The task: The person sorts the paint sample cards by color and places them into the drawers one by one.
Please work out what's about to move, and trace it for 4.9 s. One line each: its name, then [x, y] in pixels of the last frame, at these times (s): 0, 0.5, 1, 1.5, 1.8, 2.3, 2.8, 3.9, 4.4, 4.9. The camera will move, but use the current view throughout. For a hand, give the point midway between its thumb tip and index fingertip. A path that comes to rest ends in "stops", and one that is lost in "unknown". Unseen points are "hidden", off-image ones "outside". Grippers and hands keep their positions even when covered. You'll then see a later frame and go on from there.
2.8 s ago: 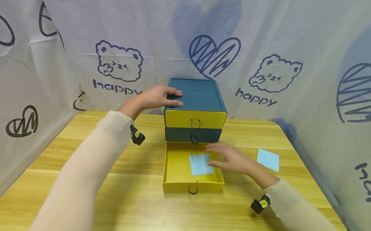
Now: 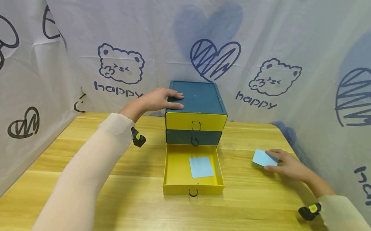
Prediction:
light blue paint sample card: [265, 159] [248, 156] [220, 163] [197, 165] [188, 168] [184, 174] stops
right hand: [260, 156] [244, 155] [218, 161] [196, 165] [187, 167] [188, 163] [200, 142] [206, 107] stops

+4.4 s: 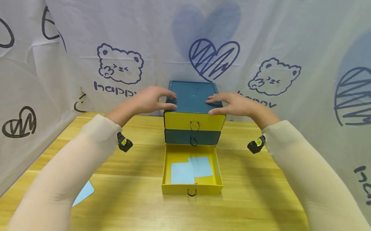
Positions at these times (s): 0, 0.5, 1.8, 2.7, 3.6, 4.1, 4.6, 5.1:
light blue paint sample card: [80, 193] [80, 193] [78, 193] [78, 193] [80, 189] [90, 179] [117, 159] [155, 156]
left hand: [176, 104] [154, 117] [97, 182] [94, 184] [96, 182] [106, 168] [128, 155] [163, 153]

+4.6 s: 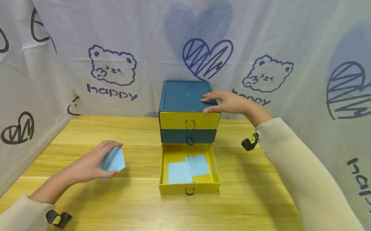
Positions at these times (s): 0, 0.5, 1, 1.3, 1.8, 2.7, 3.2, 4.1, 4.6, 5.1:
light blue paint sample card: [180, 173] [180, 173] [180, 173] [180, 173] [180, 173] [180, 173] [180, 173] [179, 160] hidden hidden
light blue paint sample card: [111, 162] [150, 157] [179, 162] [183, 167] [183, 167] [183, 167] [183, 167] [182, 155] hidden hidden
yellow drawer with black loop handle: [190, 170] [190, 170] [190, 170] [190, 170] [190, 170] [190, 170] [189, 170] [188, 160] [187, 154] [186, 150]
left hand: [123, 156] [158, 154] [184, 161] [184, 162] [188, 173] [191, 196] [192, 190] [191, 175] [191, 162] [190, 151]

